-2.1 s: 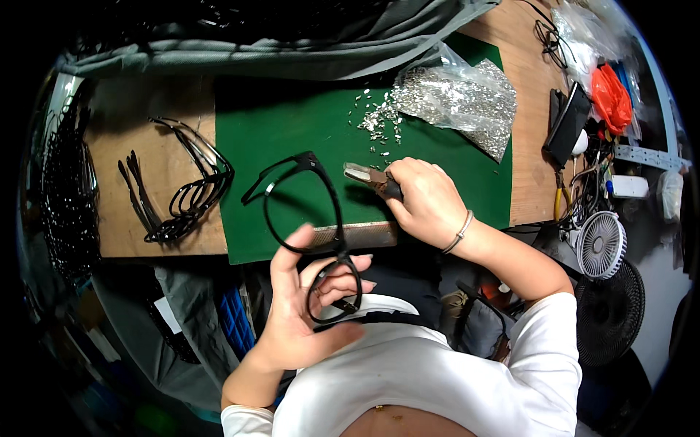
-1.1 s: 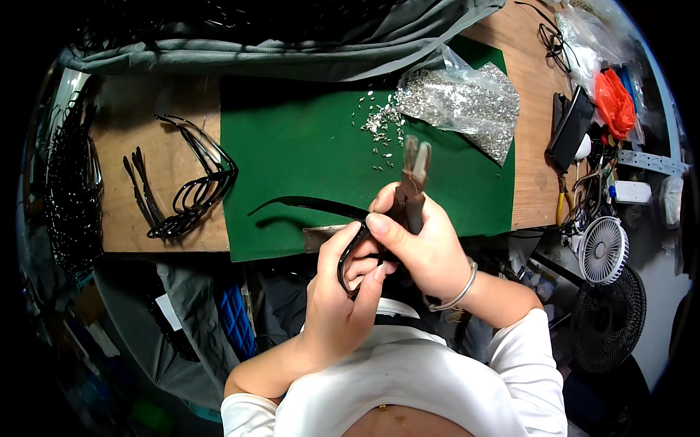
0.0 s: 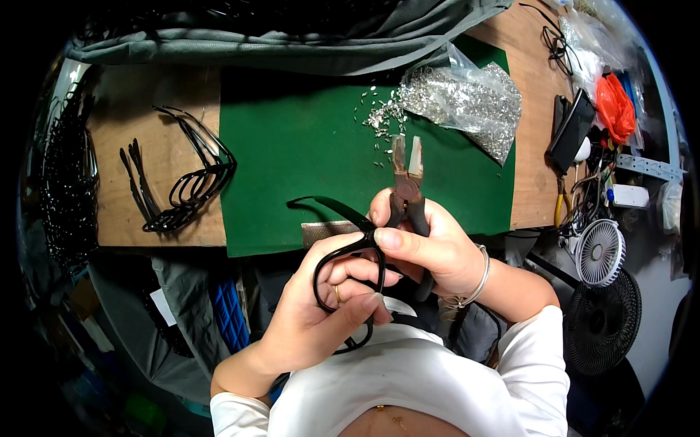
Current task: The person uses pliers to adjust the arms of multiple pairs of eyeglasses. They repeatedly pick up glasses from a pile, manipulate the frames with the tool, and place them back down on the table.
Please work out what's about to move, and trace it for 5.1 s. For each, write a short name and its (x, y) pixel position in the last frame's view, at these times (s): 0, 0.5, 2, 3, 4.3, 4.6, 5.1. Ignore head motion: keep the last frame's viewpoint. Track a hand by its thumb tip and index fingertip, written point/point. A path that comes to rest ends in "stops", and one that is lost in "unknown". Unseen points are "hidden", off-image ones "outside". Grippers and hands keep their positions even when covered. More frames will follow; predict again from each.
pliers with dark handles: (408, 197) (406, 202) (393, 192) (402, 210) (444, 199) (450, 209) (425, 219)
black eyeglass frame: (352, 268) (345, 274) (274, 188) hidden (226, 174) stops
black eyeglass frame: hidden hidden hidden outside (352, 162) (352, 160) (344, 165)
left hand: (368, 298)/(363, 231) (360, 310)/(358, 239) (287, 227)/(275, 181) unknown
right hand: (383, 229)/(378, 229) (386, 247)/(378, 235) (387, 216)/(391, 203) (396, 227)/(399, 212) (409, 226)/(416, 220) (411, 236)/(410, 224) (403, 270)/(395, 258)

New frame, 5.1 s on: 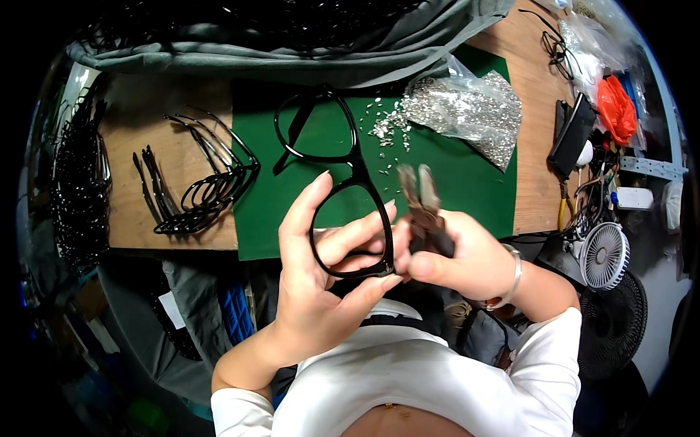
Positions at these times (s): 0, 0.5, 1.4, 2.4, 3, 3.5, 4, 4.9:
pliers with dark handles: (425, 222) (398, 279) (394, 186) (411, 201) (409, 200) (405, 205) (405, 205) (396, 263)
black eyeglass frame: (350, 173) (343, 183) (343, 232) (362, 252) (360, 267) (360, 267) (354, 269) (351, 288)
left hand: (388, 277)/(316, 177) (372, 290)/(307, 182) (362, 307)/(326, 231) (380, 284)/(370, 227) (379, 297)/(371, 237) (377, 297)/(367, 237) (370, 304)/(365, 241) (368, 311)/(370, 268)
right hand: (404, 269)/(398, 258) (396, 305)/(413, 285) (407, 199)/(410, 186) (377, 227)/(380, 228) (385, 229)/(382, 235) (375, 233)/(379, 234) (386, 235)/(380, 240) (392, 283)/(411, 266)

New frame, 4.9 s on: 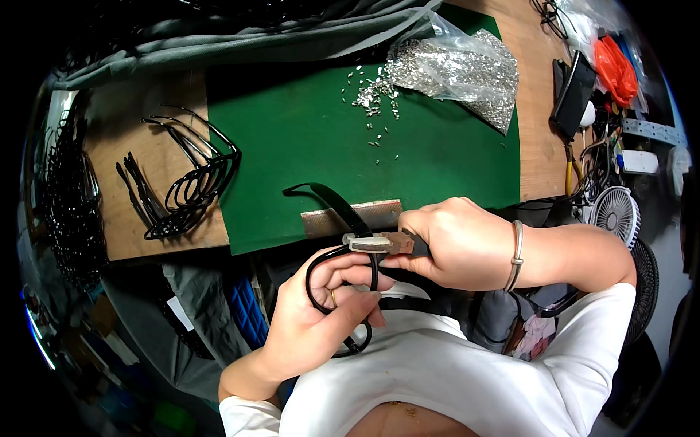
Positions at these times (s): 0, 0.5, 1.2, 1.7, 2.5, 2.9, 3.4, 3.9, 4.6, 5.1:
pliers with dark handles: (396, 244) (391, 181) (405, 156) (407, 146) (399, 157) (409, 157) (377, 194) (407, 155) (419, 196) (400, 196)
black eyeglass frame: (348, 275) (337, 266) (227, 181) hidden hidden hidden hidden hidden hidden hidden
stack of black eyeglass frames: (188, 191) (188, 191) (175, 203) (67, 185) hidden hidden hidden hidden hidden hidden
black eyeglass frame: hidden hidden hidden hidden hidden hidden (59, 198) (279, 178) (297, 158) (315, 151)
left hand: (368, 300)/(367, 252) (358, 302)/(354, 233) (219, 195)/(188, 188) (101, 180)/(99, 164) (237, 143)/(232, 115) outside unknown
right hand: (393, 266)/(413, 245) (389, 204)/(395, 186) (396, 183)/(407, 175) (395, 170)/(406, 170) (389, 182)/(399, 170) (397, 178)/(401, 173) (403, 198)/(391, 164) (415, 171)/(415, 157) (374, 227)/(382, 214) (374, 251)/(366, 235)

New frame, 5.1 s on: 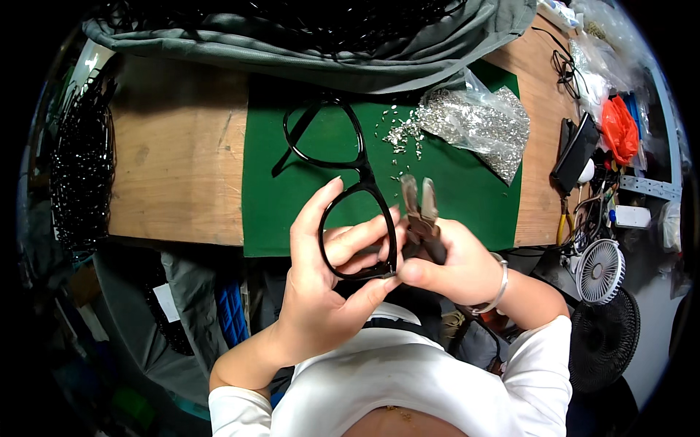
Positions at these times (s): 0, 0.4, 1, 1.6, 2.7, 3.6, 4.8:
pliers with dark handles: (422, 227) (402, 283) (412, 238) (396, 182) (421, 207) (402, 267) (406, 214)
black eyeglass frame: (359, 177) (349, 185) (346, 184) (334, 234) (372, 265) (358, 288) (212, 200)
left hand: (395, 282)/(335, 181) (382, 297)/(318, 187) (373, 276)/(323, 183) (356, 309)/(320, 217) (386, 298)/(379, 240) (368, 314)/(375, 270) outside
right hand: (396, 269)/(388, 255) (400, 312)/(406, 298) (406, 269)/(411, 253) (410, 200)/(412, 190) (397, 239)/(393, 242) (395, 284)/(413, 268) (402, 232)/(407, 220)

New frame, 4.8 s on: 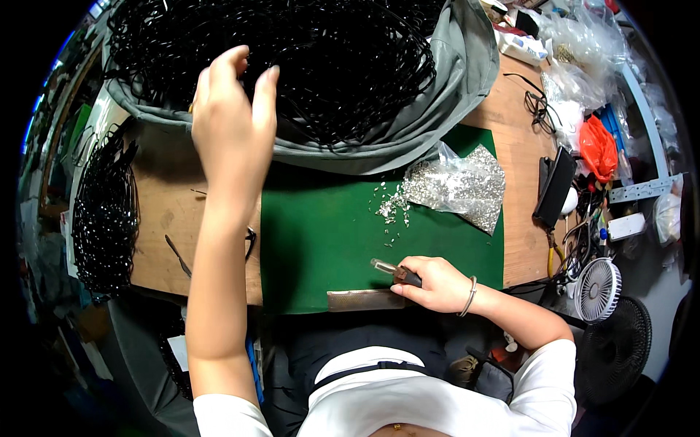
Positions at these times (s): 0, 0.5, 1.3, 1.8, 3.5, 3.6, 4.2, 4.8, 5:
pliers with dark handles: (399, 273) (383, 267) (402, 257) (407, 274) (410, 269) (407, 263) (407, 282) (404, 266) (404, 265)
black eyeglass frame: hidden (154, 267) (336, 255) (343, 252) (335, 283) (336, 285) (366, 302) (367, 314) (364, 315)
left hand: (266, 66)/(245, 49) (130, 282)/(113, 188) (372, 323)/(314, 259) (383, 312)/(334, 260) (358, 344)/(321, 287) (358, 342)/(322, 290) (376, 327)/(363, 297) (383, 341)/(372, 292) (383, 343)/(372, 293)
right hand: (396, 288)/(401, 277) (406, 269)/(396, 241) (395, 276)/(402, 265) (385, 297)/(387, 295) (409, 285)/(413, 273) (409, 279)/(412, 267) (387, 293)/(391, 283) (380, 291)/(382, 290) (379, 291)/(382, 289)

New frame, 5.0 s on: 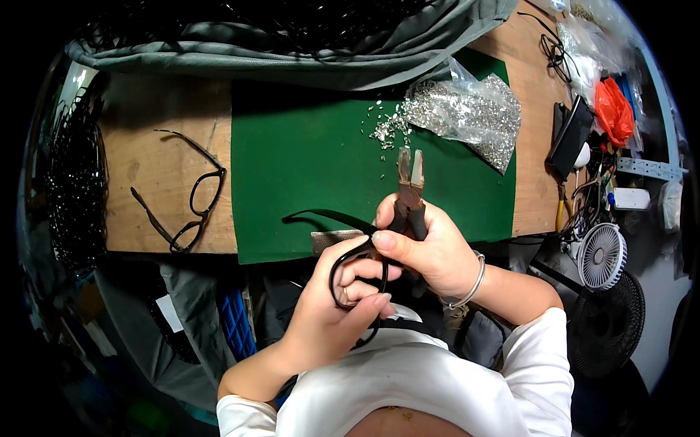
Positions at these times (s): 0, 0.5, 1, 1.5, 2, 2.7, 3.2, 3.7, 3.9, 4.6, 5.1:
pliers with dark handles: (409, 200) (411, 270) (395, 266) (397, 212) (402, 208) (413, 210) (401, 203) (415, 176) (406, 172) (425, 238) (417, 231)
black eyeglass frame: (359, 267) (345, 289) (349, 294) (352, 279) (210, 181) (213, 207) stops
black eyeglass frame: hidden hidden hidden hidden hidden hidden (145, 24) (309, 205) (300, 198) (329, 181) (351, 178)
left hand: (381, 300)/(368, 237) (360, 320)/(362, 264) (363, 318)/(365, 271) (360, 305)/(360, 250) (215, 196)/(209, 170) outside unknown
right hand: (378, 235)/(380, 231) (405, 294)/(408, 283) (392, 285)/(406, 268) (394, 240)/(405, 220) (395, 228)/(402, 215) (405, 230)/(410, 217) (402, 223)/(403, 203) (423, 193)/(423, 170) (415, 187)/(421, 176) (394, 256)/(402, 238) (388, 258)/(390, 257)

